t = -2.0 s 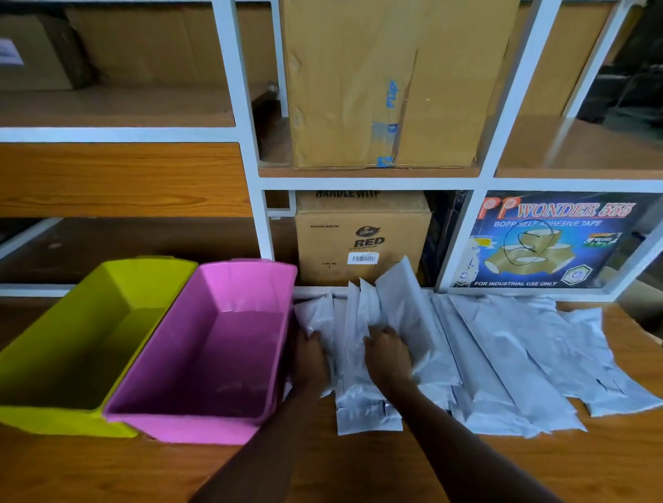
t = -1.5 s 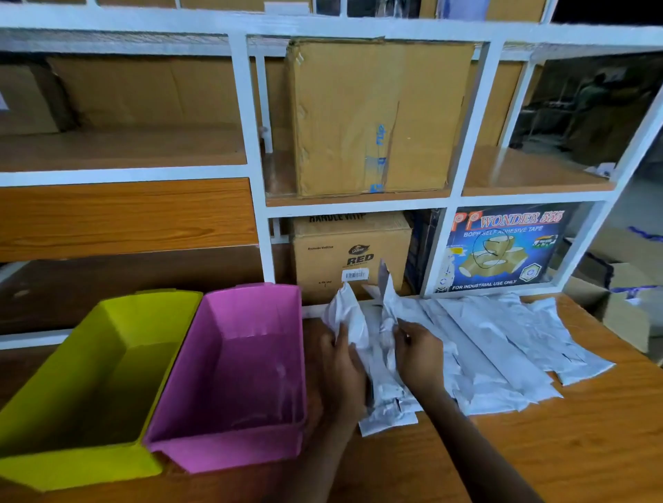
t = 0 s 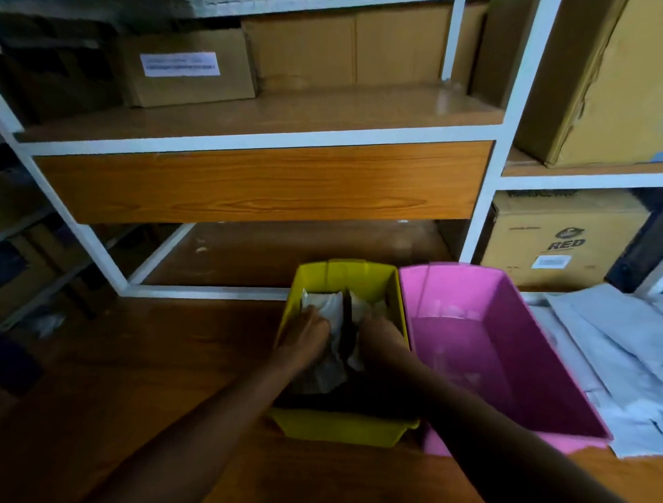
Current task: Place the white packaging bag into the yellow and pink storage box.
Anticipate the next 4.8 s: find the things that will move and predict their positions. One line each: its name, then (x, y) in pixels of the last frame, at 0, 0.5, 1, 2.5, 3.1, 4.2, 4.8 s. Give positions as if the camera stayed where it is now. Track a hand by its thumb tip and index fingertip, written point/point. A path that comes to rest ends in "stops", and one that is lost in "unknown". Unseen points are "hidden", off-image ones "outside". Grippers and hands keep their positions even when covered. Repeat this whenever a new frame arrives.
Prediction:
white packaging bag: hidden hidden hidden (594, 360) (594, 360) outside (464, 325)
white packaging bag: hidden hidden hidden (662, 342) (662, 342) outside (611, 344)

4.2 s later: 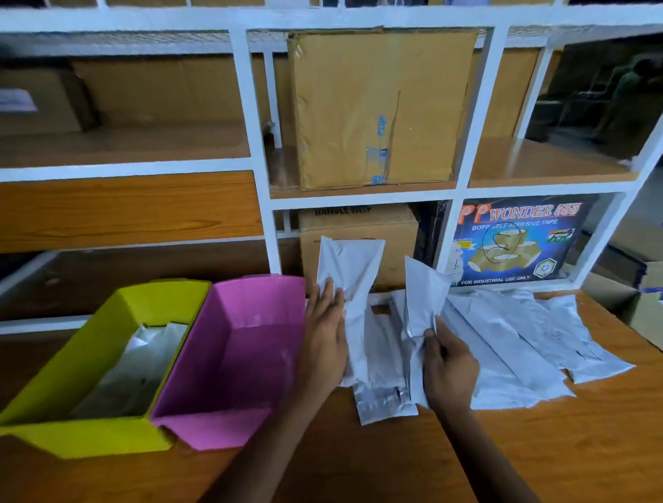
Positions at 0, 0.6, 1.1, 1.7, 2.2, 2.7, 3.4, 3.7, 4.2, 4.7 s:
white packaging bag: (350, 303) (205, 326) (216, 324) (235, 368) (236, 362) stops
white packaging bag: (422, 319) (289, 327) (268, 339) (273, 361) stops
white packaging bag: hidden (369, 346) (369, 346) (369, 346) (369, 346) (369, 346) (369, 346) (369, 346) (369, 346) (371, 322)
white packaging bag: hidden (422, 330) (422, 330) (422, 330) (422, 330) (422, 330) (422, 330) (422, 330) (422, 330) (427, 316)
left hand: (342, 312)/(342, 286) (194, 327)/(204, 313) (205, 321)/(216, 312) (239, 365)/(238, 352) (252, 360)/(249, 320) (233, 332)/(228, 302) (360, 347)/(347, 307) (391, 351)/(377, 320) (382, 346)/(368, 326) (373, 328)/(369, 316)
right hand: (433, 330)/(429, 319) (294, 328)/(302, 315) (264, 333)/(267, 330) (275, 353)/(273, 330) (284, 348)/(300, 305) (284, 344)/(300, 304) (408, 354)/(419, 322) (440, 350)/(446, 328) (418, 326)/(427, 314) (433, 319)/(424, 314)

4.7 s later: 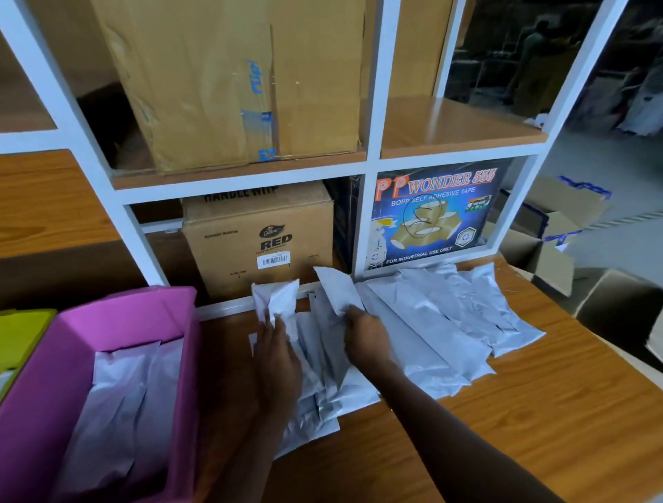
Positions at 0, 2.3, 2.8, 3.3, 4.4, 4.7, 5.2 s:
white packaging bag: (282, 332) hidden hidden outside stops
white packaging bag: (345, 316) outside outside outside stops
right hand: (351, 319)/(343, 313) outside unknown

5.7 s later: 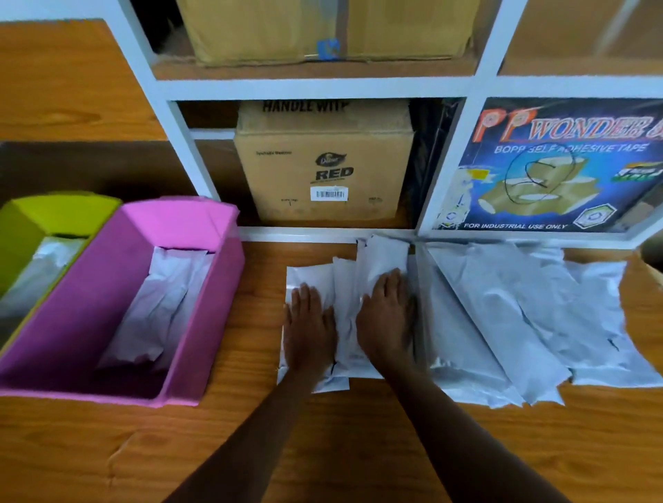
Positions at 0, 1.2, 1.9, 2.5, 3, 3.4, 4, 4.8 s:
white packaging bag: (309, 322) (64, 327) (134, 301) (153, 301) (122, 300) (125, 291) stops
white packaging bag: (379, 290) (191, 340) (185, 290) (212, 289) (166, 287) (171, 292) stops
white packaging bag: hidden hidden hidden hidden hidden hidden (447, 390) (454, 302)
left hand: (325, 307)/(310, 290) (31, 309)/(59, 282) (134, 290)/(142, 273) (135, 300)/(153, 278) (126, 323)/(148, 256) (142, 346)/(135, 266) (370, 495)/(369, 426) (390, 307)/(374, 280)
right hand: (366, 298)/(389, 276) (197, 342)/(182, 351) (163, 282)/(186, 264) (198, 276)/(212, 280) (131, 297)/(165, 251) (170, 392)/(215, 327) outside/(488, 456) (459, 315)/(472, 301)

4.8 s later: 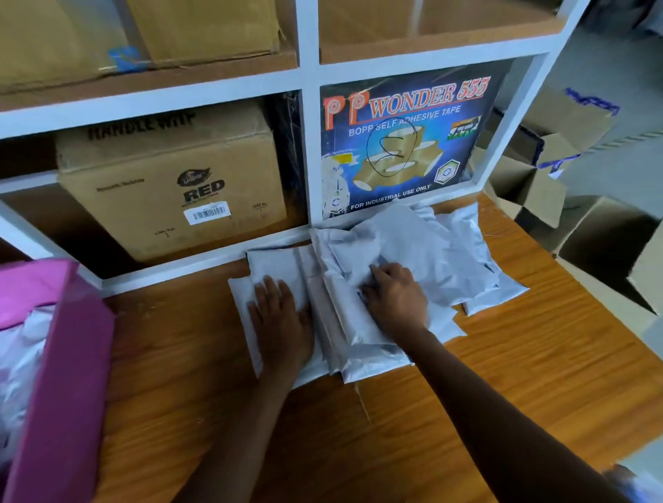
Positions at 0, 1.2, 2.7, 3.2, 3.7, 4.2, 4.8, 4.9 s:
white packaging bag: (284, 306) outside outside outside outside stops
white packaging bag: (357, 282) outside outside outside outside stops
left hand: (304, 307)/(282, 286) outside outside unknown
right hand: (366, 291)/(374, 275) outside outside unknown

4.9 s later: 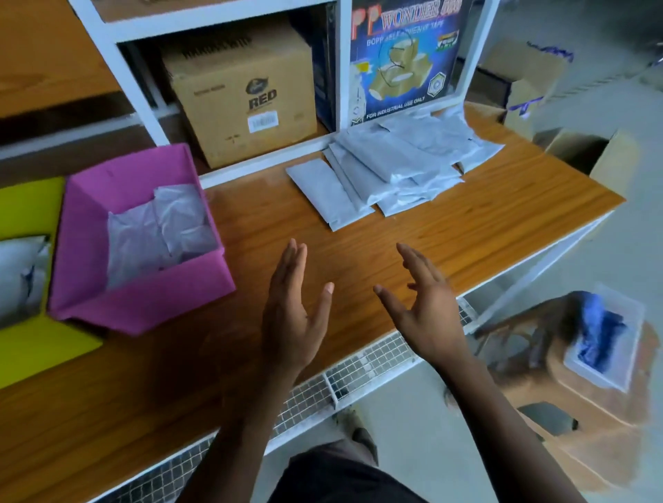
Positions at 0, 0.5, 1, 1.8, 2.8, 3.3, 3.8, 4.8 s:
white packaging bag: (324, 193) (324, 193) (324, 193) (313, 155) (187, 391) outside (80, 223) (130, 247)
white packaging bag: (378, 154) (378, 154) (378, 154) (380, 133) (286, 336) (52, 296) (91, 192) (161, 222)
left hand: (328, 282)/(302, 245) (343, 172)/(324, 153) (335, 181)/(306, 172) (309, 144)/(301, 132) (178, 382)/(162, 343) outside (63, 205)/(71, 193) (139, 239)/(137, 221)
right hand: (376, 284)/(400, 240) (396, 153)/(408, 127) (367, 149)/(380, 154) (380, 132)/(381, 144) (298, 348)/(294, 348) (78, 300)/(100, 299) (113, 183)/(130, 192) (178, 250)/(168, 208)

